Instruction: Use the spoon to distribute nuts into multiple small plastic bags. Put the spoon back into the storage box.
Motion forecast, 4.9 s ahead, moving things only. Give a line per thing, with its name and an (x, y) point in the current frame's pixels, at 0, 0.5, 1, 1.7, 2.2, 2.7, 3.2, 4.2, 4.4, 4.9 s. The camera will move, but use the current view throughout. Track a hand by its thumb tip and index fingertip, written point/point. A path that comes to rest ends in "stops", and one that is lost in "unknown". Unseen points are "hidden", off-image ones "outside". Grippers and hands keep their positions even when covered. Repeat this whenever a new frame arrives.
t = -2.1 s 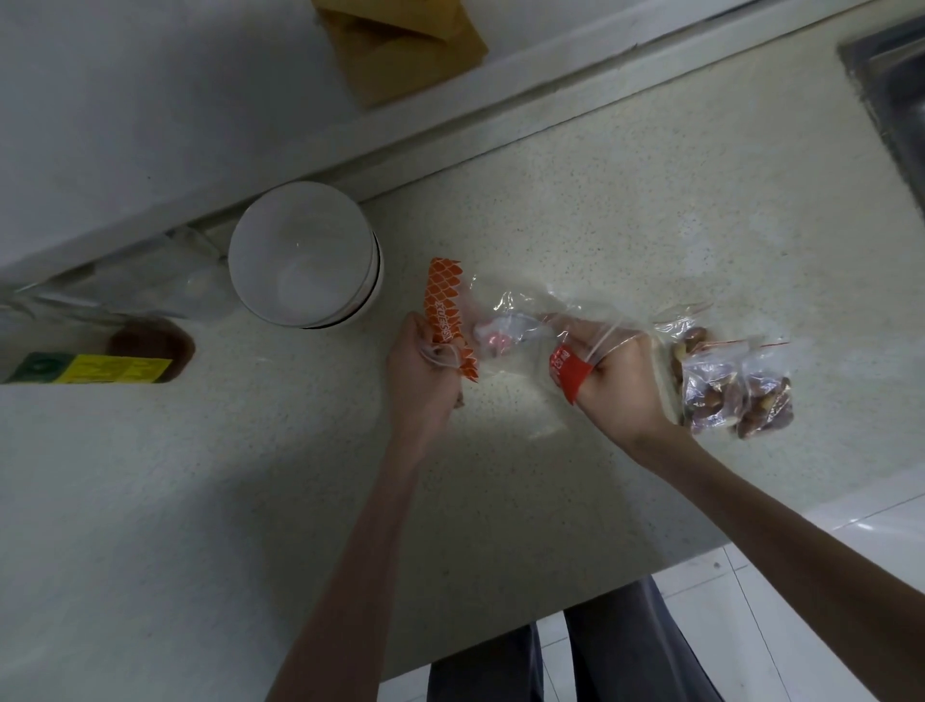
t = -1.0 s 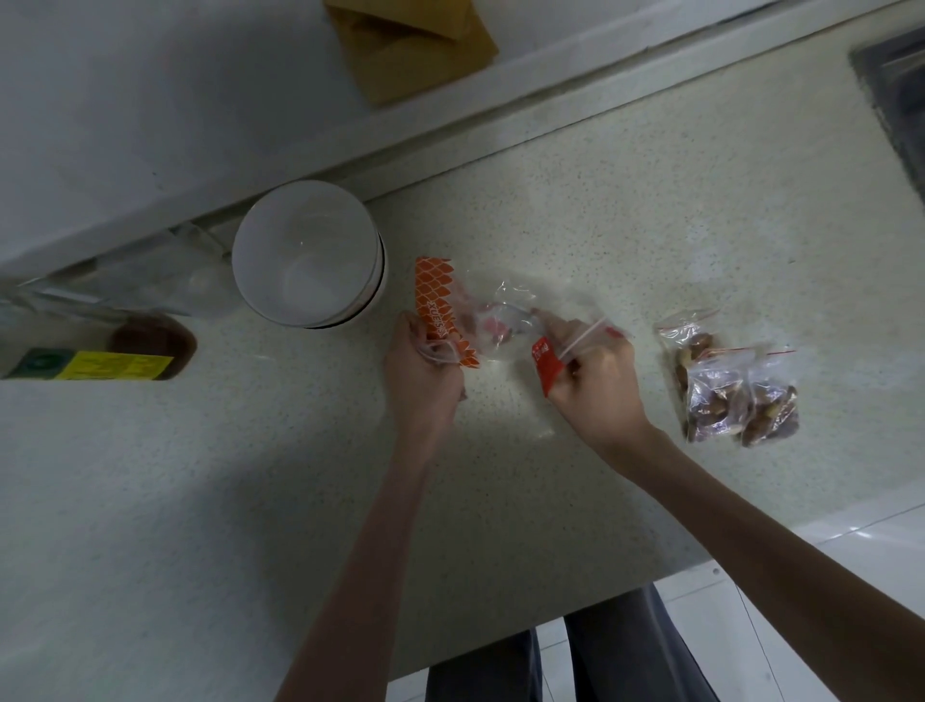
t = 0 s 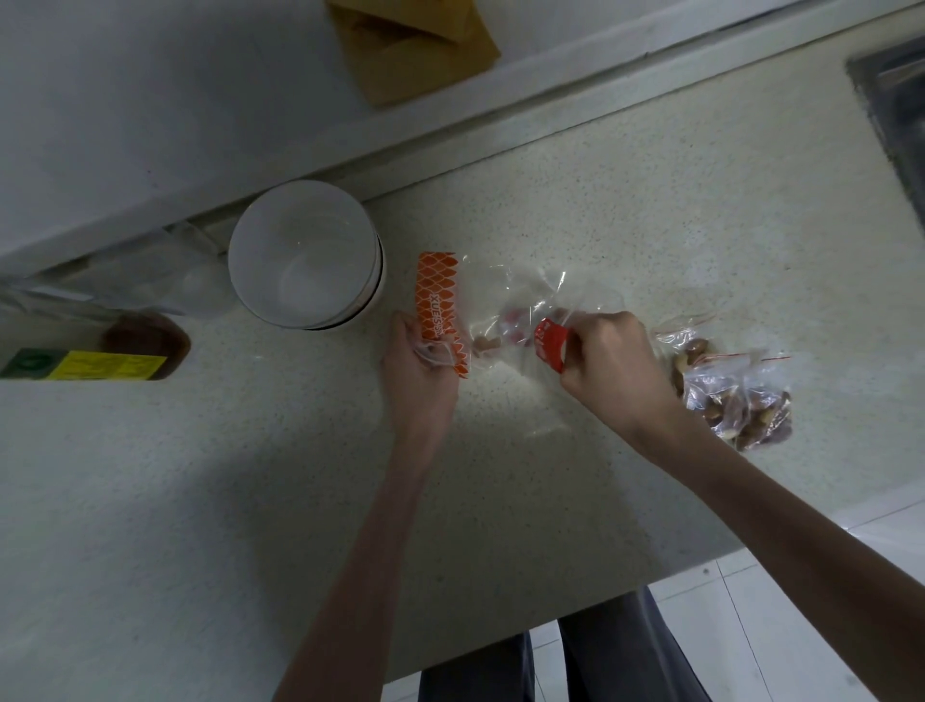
white patterned spoon: (520, 327) (497, 348) (498, 350) (578, 323) (726, 348) (746, 380) hidden hidden hidden hidden
large clear bag with orange stripe and red label: (499, 316) (497, 327) (496, 328) (510, 323) (532, 322) (514, 325) stops
small zip bag of nuts: (437, 353) (435, 353) (436, 370) (430, 368) (474, 373) (627, 414) (631, 457) outside outside outside
left hand: (442, 341)/(443, 333) (452, 336)/(438, 336) (438, 358)/(427, 346) (424, 352)/(418, 350) (475, 362)/(488, 349) (663, 385)/(633, 364) (670, 395)/(659, 406) outside outside outside
right hand: (548, 327)/(549, 328) (546, 347)/(548, 371) (539, 344)/(545, 370) (629, 353)/(599, 329) (794, 369)/(755, 357) outside/(811, 390) unknown

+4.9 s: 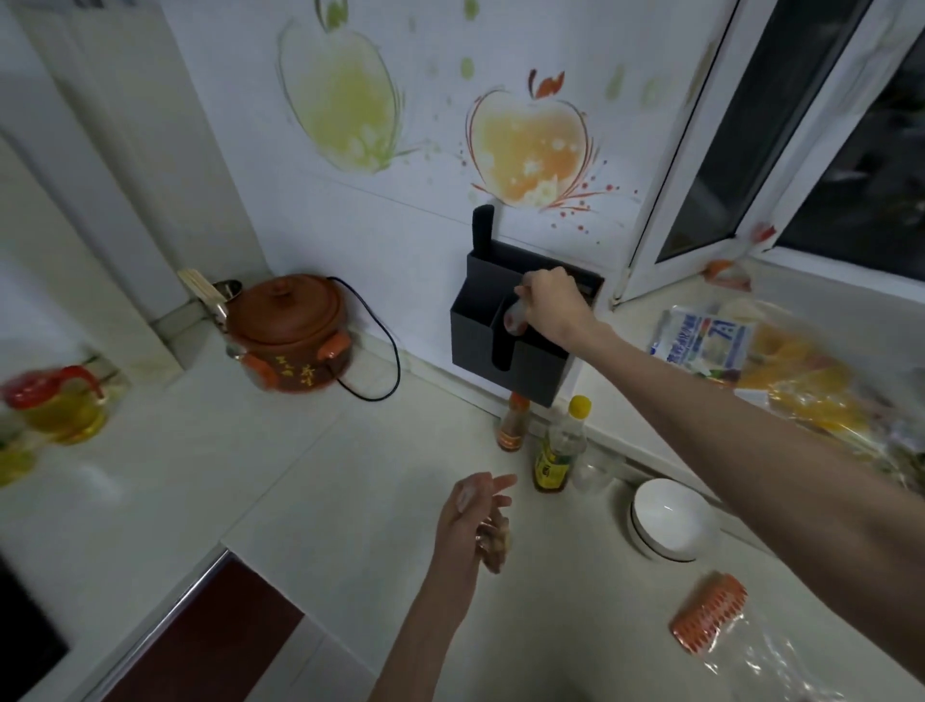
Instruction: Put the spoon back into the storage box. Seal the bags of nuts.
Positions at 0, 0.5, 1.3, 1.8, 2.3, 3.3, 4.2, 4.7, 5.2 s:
white patterned spoon: (517, 313) (505, 344) (518, 342) (518, 342) hidden hidden hidden hidden hidden
small zip bag of nuts: (491, 536) (490, 547) (627, 533) outside outside outside outside outside outside
left hand: (493, 478)/(509, 482) (491, 491)/(509, 494) (661, 491)/(652, 501) outside outside outside outside outside outside
right hand: (521, 313)/(524, 308) (514, 321)/(517, 319) (700, 483)/(680, 474) outside outside outside outside outside outside

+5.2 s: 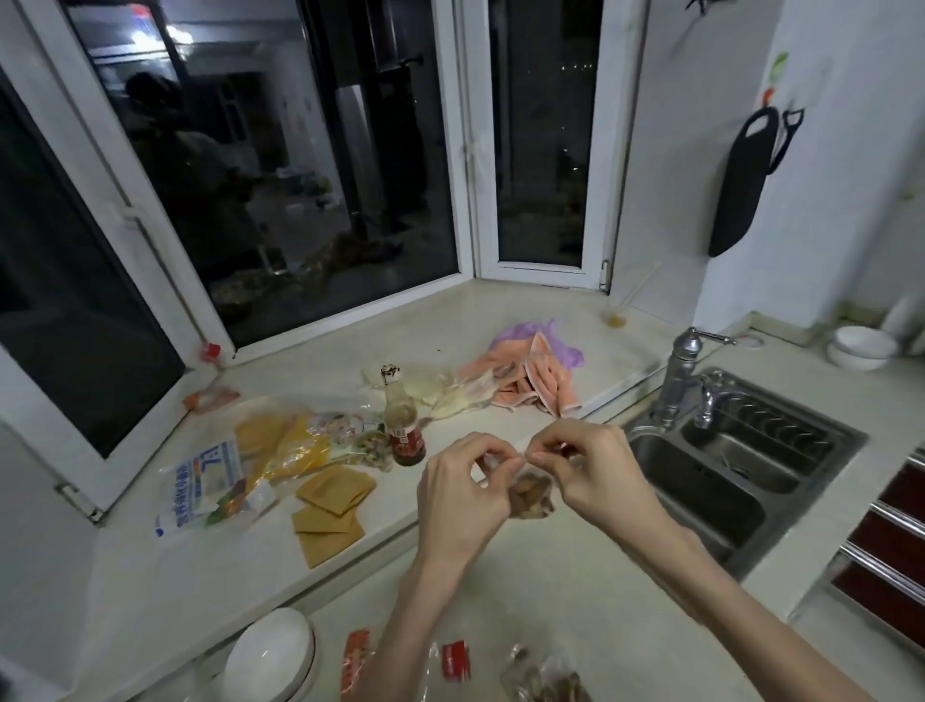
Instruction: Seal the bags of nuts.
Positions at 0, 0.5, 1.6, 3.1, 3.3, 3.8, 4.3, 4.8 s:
small zip bag of nuts: (529, 491) (583, 508) (568, 603) (598, 615) stops
small zip bag of nuts: (549, 686) (549, 686) (549, 686) (575, 669) (574, 623) (609, 568) (615, 580) (612, 589)
left hand: (516, 458)/(516, 462) (571, 473)/(571, 475) (543, 576)/(558, 572) (563, 640)/(561, 645) (567, 611)/(565, 605) (591, 541)/(596, 544) (590, 548)/(589, 555) (594, 555)/(596, 556)
right hand: (533, 455)/(530, 461) (590, 468)/(596, 478) (571, 595)/(565, 594) (581, 664)/(576, 653) (608, 619)/(589, 619) (635, 545)/(628, 548) (653, 554)/(640, 558) (630, 554)/(628, 563)

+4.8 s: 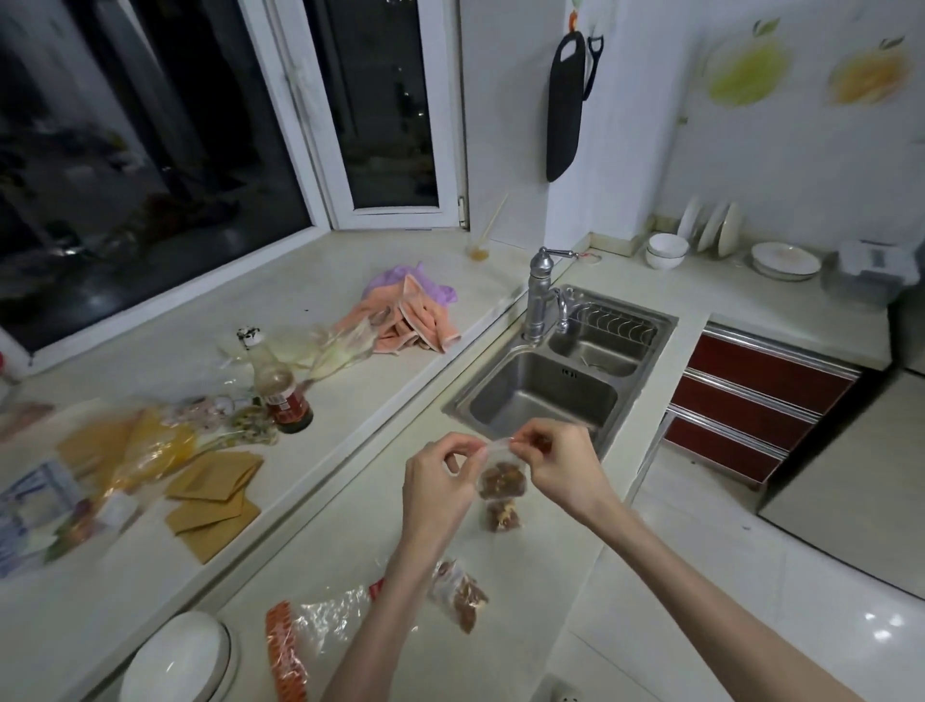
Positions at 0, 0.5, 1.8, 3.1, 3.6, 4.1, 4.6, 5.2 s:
small zip bag of nuts: (503, 473) (483, 444) (475, 435) (495, 486) (525, 511) (522, 514) stops
small zip bag of nuts: (468, 602) (468, 602) (468, 602) (468, 602) (468, 602) (468, 602) (466, 588) (423, 469)
left hand: (484, 451)/(486, 451) (453, 434)/(457, 434) (430, 440)/(432, 442) (465, 497)/(466, 491) (476, 631)/(479, 611) (456, 612)/(442, 604) (461, 588)/(448, 584) (407, 470)/(408, 471)
right hand: (514, 442)/(513, 449) (475, 421)/(476, 425) (465, 412)/(466, 421) (492, 506)/(490, 493) (521, 514)/(523, 518) (504, 557)/(489, 557) (482, 586)/(466, 575) (429, 444)/(426, 442)

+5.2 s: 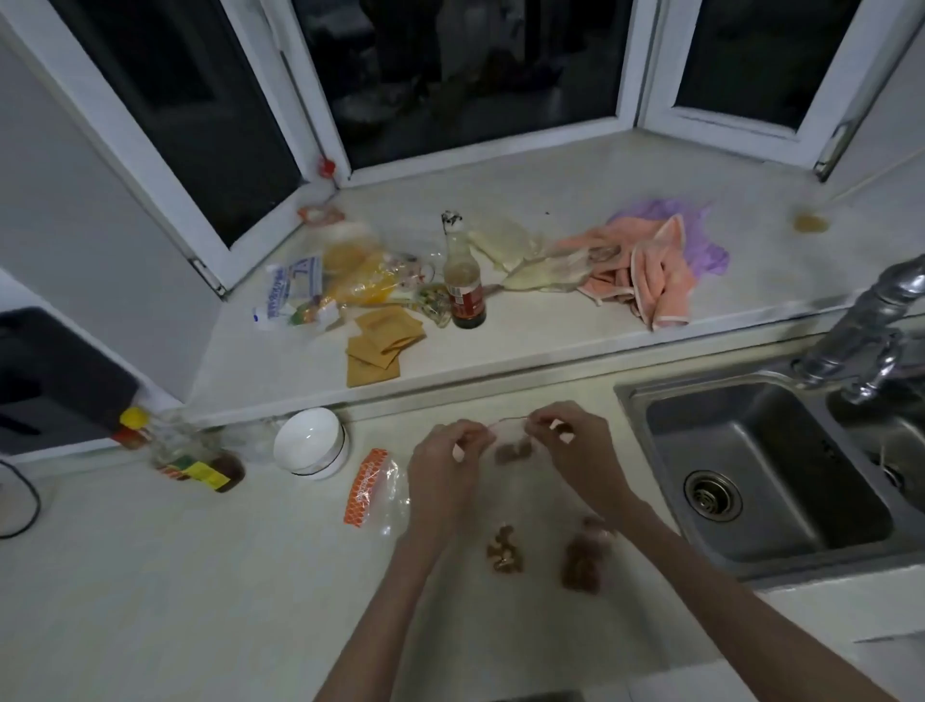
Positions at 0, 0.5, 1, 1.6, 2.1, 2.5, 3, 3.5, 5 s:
small zip bag of nuts: (512, 444) (512, 366) (506, 375) (516, 414) (534, 452) (537, 498) (523, 590) (550, 553) (550, 553)
small zip bag of nuts: (503, 549) (503, 549) (503, 549) (503, 549) (503, 549) (503, 549) (503, 549) (503, 549) (481, 501)
left hand: (489, 436)/(490, 438) (472, 340)/(474, 343) (475, 345)/(481, 348) (502, 371)/(504, 380) (522, 405)/(526, 412) (511, 475)/(511, 483) (508, 565)/(513, 565) (473, 577)/(483, 562) (470, 497)/(470, 499)
right hand: (530, 425)/(528, 423) (534, 326)/(531, 330) (522, 338)/(518, 343) (521, 363)/(516, 367) (537, 400)/(530, 411) (555, 464)/(546, 471) (550, 589)/(544, 576) (577, 586)/(576, 566) (497, 490)/(497, 488)

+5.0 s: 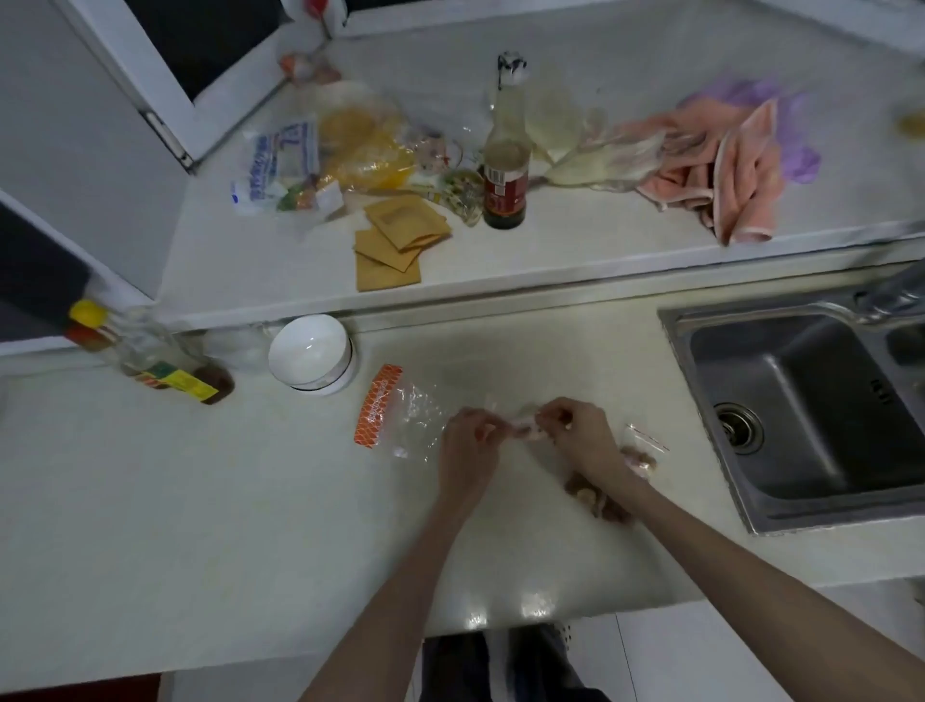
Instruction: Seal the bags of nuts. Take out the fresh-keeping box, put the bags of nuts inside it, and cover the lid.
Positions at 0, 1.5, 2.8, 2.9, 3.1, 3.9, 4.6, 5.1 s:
small zip bag of nuts: (522, 431) (431, 282) (451, 338) (457, 353) (477, 386) (529, 522) (559, 465) (559, 465)
left hand: (511, 427)/(512, 430) (360, 205)/(357, 201) (397, 292)/(388, 301) (403, 311)/(390, 321) (423, 361)/(411, 368) (452, 507)/(458, 484) (423, 526)/(431, 529) (489, 560)/(498, 567)
right hand: (540, 420)/(539, 417) (439, 200)/(414, 213) (421, 293)/(416, 307) (428, 308)/(430, 319) (471, 346)/(461, 362) (515, 548)/(517, 538) (601, 687)/(585, 661) outside

